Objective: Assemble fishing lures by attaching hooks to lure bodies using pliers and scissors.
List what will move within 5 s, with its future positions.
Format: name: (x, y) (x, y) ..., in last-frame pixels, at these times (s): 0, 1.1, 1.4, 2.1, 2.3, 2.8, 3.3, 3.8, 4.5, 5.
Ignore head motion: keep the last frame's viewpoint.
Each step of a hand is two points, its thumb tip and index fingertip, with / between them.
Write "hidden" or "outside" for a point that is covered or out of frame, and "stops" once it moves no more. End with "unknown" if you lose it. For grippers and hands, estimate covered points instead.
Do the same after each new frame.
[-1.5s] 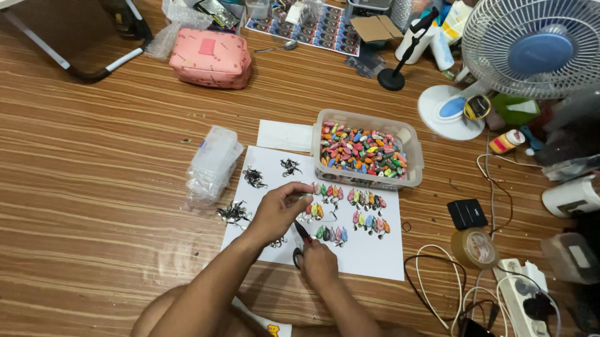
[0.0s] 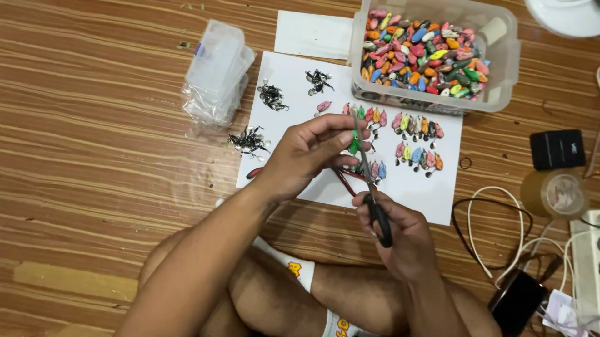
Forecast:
black-handled scissors: (370, 192) (377, 210) (382, 214) (390, 200) (387, 201) (386, 197) (385, 198) (381, 200) (381, 198) (388, 195)
green lure body: (354, 142) (358, 135) (357, 139) (376, 165) (378, 174) (378, 174) (374, 176) (371, 183) (367, 182) (372, 168)
left hand: (347, 142)/(362, 126) (350, 138)/(364, 128) (352, 145)/(363, 132) (366, 168)/(374, 157) (371, 182)/(376, 163) (371, 183)/(372, 166) (367, 188)/(368, 172) (364, 187)/(368, 169) (365, 182)/(363, 167) (369, 186)/(375, 161)
right hand: (381, 221)/(363, 205) (389, 241)/(365, 239) (400, 245)/(372, 244) (386, 235)/(413, 218) (384, 234)/(413, 215) (384, 233)/(412, 212) (381, 234)/(414, 222) (377, 239)/(410, 232) (381, 237)/(403, 232) (379, 224)/(391, 221)

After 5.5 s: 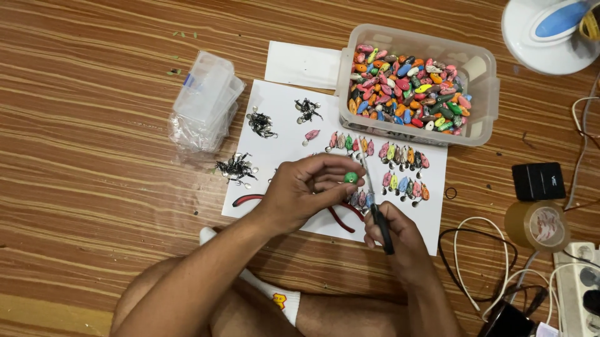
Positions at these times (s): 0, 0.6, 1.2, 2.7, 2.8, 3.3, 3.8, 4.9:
black-handled scissors: (374, 204) (387, 210) (367, 217) (366, 223) (367, 222) (392, 228) (374, 223) (370, 223)
green lure body: (351, 178) (348, 175) (338, 152) (333, 162) (333, 162) (347, 179) (355, 199) (356, 207)
left hand: (348, 192)/(358, 170) (346, 190)/(354, 161) (328, 155)/(342, 140) (329, 159)/(336, 149) (329, 160)/(336, 147) (341, 180)/(349, 167) (346, 200)/(358, 184) (347, 212)/(353, 197)
right hand: (370, 227)/(370, 228) (389, 241)/(381, 231) (374, 260)/(365, 248) (373, 245)/(369, 249) (377, 243)/(370, 249) (403, 274)/(379, 252) (371, 267)/(392, 245) (368, 262)/(394, 243)

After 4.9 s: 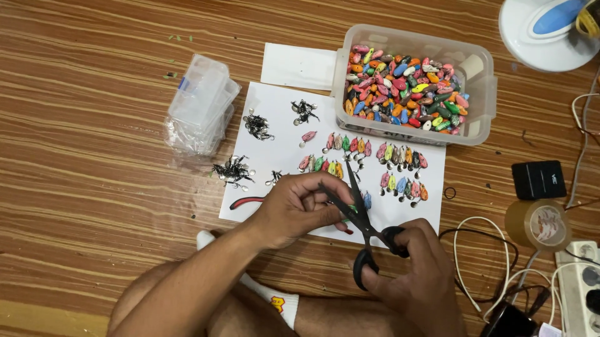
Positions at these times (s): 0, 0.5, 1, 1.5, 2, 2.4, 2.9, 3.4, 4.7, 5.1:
black-handled scissors: (366, 228) (365, 228) (365, 231) (364, 229) (364, 232) (364, 232) (364, 230) (363, 228) hidden (260, 181)
green lure body: (350, 213) (347, 216) (347, 216) (347, 217) (347, 217) (349, 218) (349, 221) (348, 224) (314, 158) (315, 159)
left hand: (341, 217)/(347, 203) (340, 216)/(345, 202) (341, 221)/(345, 205) (341, 220)/(347, 204) (340, 222)/(345, 206) (341, 223)/(346, 207) (341, 227)/(347, 210) (344, 222)/(347, 205) (317, 172)/(314, 145) (321, 170)/(321, 146)
right hand: (364, 267)/(390, 248) (365, 263)/(393, 253) (366, 269)/(393, 251) (360, 266)/(394, 259) (364, 269)/(395, 258) (365, 269)/(394, 252) (361, 267)/(394, 255) (357, 267)/(395, 258) (285, 217)/(301, 203) (346, 180)/(351, 174)

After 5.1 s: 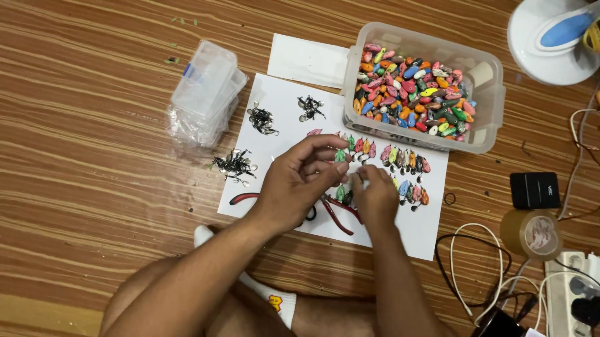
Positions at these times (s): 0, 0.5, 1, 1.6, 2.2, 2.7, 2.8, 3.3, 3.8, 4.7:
green lure body: (340, 156) (343, 179) (338, 181) (337, 182) (332, 175) (315, 177) (311, 179) (306, 176) (310, 180) (319, 188)
red-handled pliers with dark jaws: (326, 199) (326, 199) (326, 199) (326, 199) (329, 202) (330, 204) (329, 204) (340, 209) (362, 236) (344, 228)
thin metal lure wire: (369, 173) (373, 169) (366, 179) (369, 178) (363, 180) (349, 183) (347, 185) (341, 182) (345, 179) (353, 188)
swivel with silver spinner blade: (364, 174) (375, 172) hidden hidden hidden hidden hidden hidden (316, 199) hidden
left hand: (347, 168)/(346, 143) (341, 184)/(352, 180) (361, 180)/(365, 175) (367, 187)/(368, 185) (364, 184)/(363, 181) (348, 183)/(347, 181) (345, 186)/(344, 184) (338, 179)/(335, 180) (343, 178)/(342, 183) (347, 184)/(344, 190)
right hand: (354, 178)/(360, 172) (381, 172)/(371, 160) (370, 188)/(373, 182) (381, 179)/(362, 179) (328, 211)/(332, 208) (337, 214)/(341, 197) (334, 215)/(343, 201) (341, 206)/(347, 204) (368, 254)/(345, 238) (353, 246)/(329, 241)

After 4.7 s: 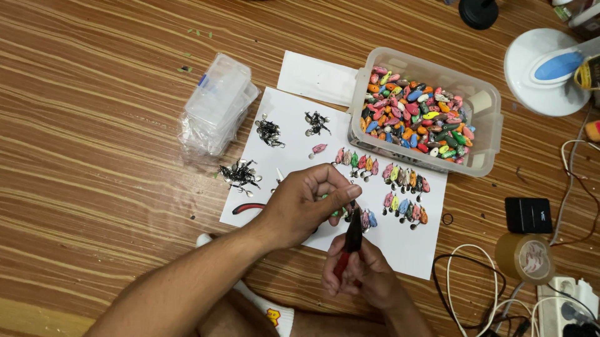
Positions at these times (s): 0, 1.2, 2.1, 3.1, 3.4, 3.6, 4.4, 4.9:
green lure body: (326, 198) (317, 199) (314, 190) (302, 173) (301, 173) (301, 175) (342, 193) (363, 177)
red-handled pliers with dark jaws: (353, 239) (365, 216) (356, 246) (332, 218) (314, 212) (312, 213) (341, 216) (341, 216)
thin metal lure wire: (357, 200) (352, 206) (348, 196) (331, 174) (331, 175) (330, 179) (396, 185) (408, 171)
swivel with silver spinner blade: hidden (348, 216) (343, 209) hidden hidden hidden (383, 211) (404, 205)
left hand: (354, 196)/(350, 202) (350, 205)/(341, 209) (346, 194)/(339, 197) (330, 173)/(326, 178) (324, 177)/(323, 177) (323, 183)/(323, 179) (344, 202)/(361, 183) (367, 185)/(374, 169)
right hand: (355, 256)/(331, 251) (352, 233)/(349, 219) (362, 267)/(337, 264) (335, 230)/(336, 216) (320, 223)/(319, 204) (318, 225)/(318, 206) (401, 190)/(393, 181) (408, 199)/(399, 191)

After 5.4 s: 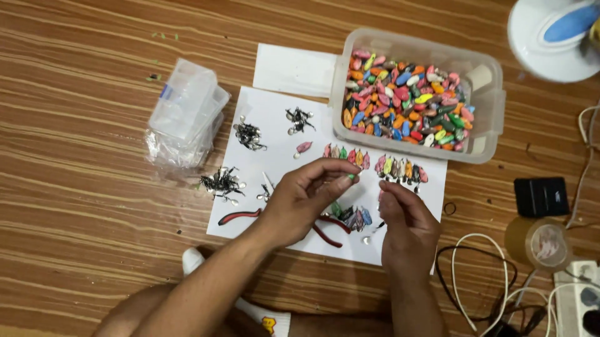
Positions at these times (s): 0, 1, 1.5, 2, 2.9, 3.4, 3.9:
green lure body: (350, 178) (342, 183) (356, 203) (356, 207) (357, 221) stops
thin metal lure wire: (384, 180) (350, 204) (358, 220) (359, 223) hidden hidden hidden
left hand: (346, 187)/(357, 173) (328, 182)/(348, 166) (344, 201)/(361, 192) (345, 204)/(359, 196) (345, 218)/(356, 210) (346, 222)/(354, 215) (347, 225)/(349, 218)
right hand: (385, 201)/(384, 187) (356, 228)/(359, 216) (358, 231)/(361, 221) (361, 233)/(363, 225) (361, 239)/(360, 232) (364, 237)/(363, 228) (359, 237)/(358, 232)

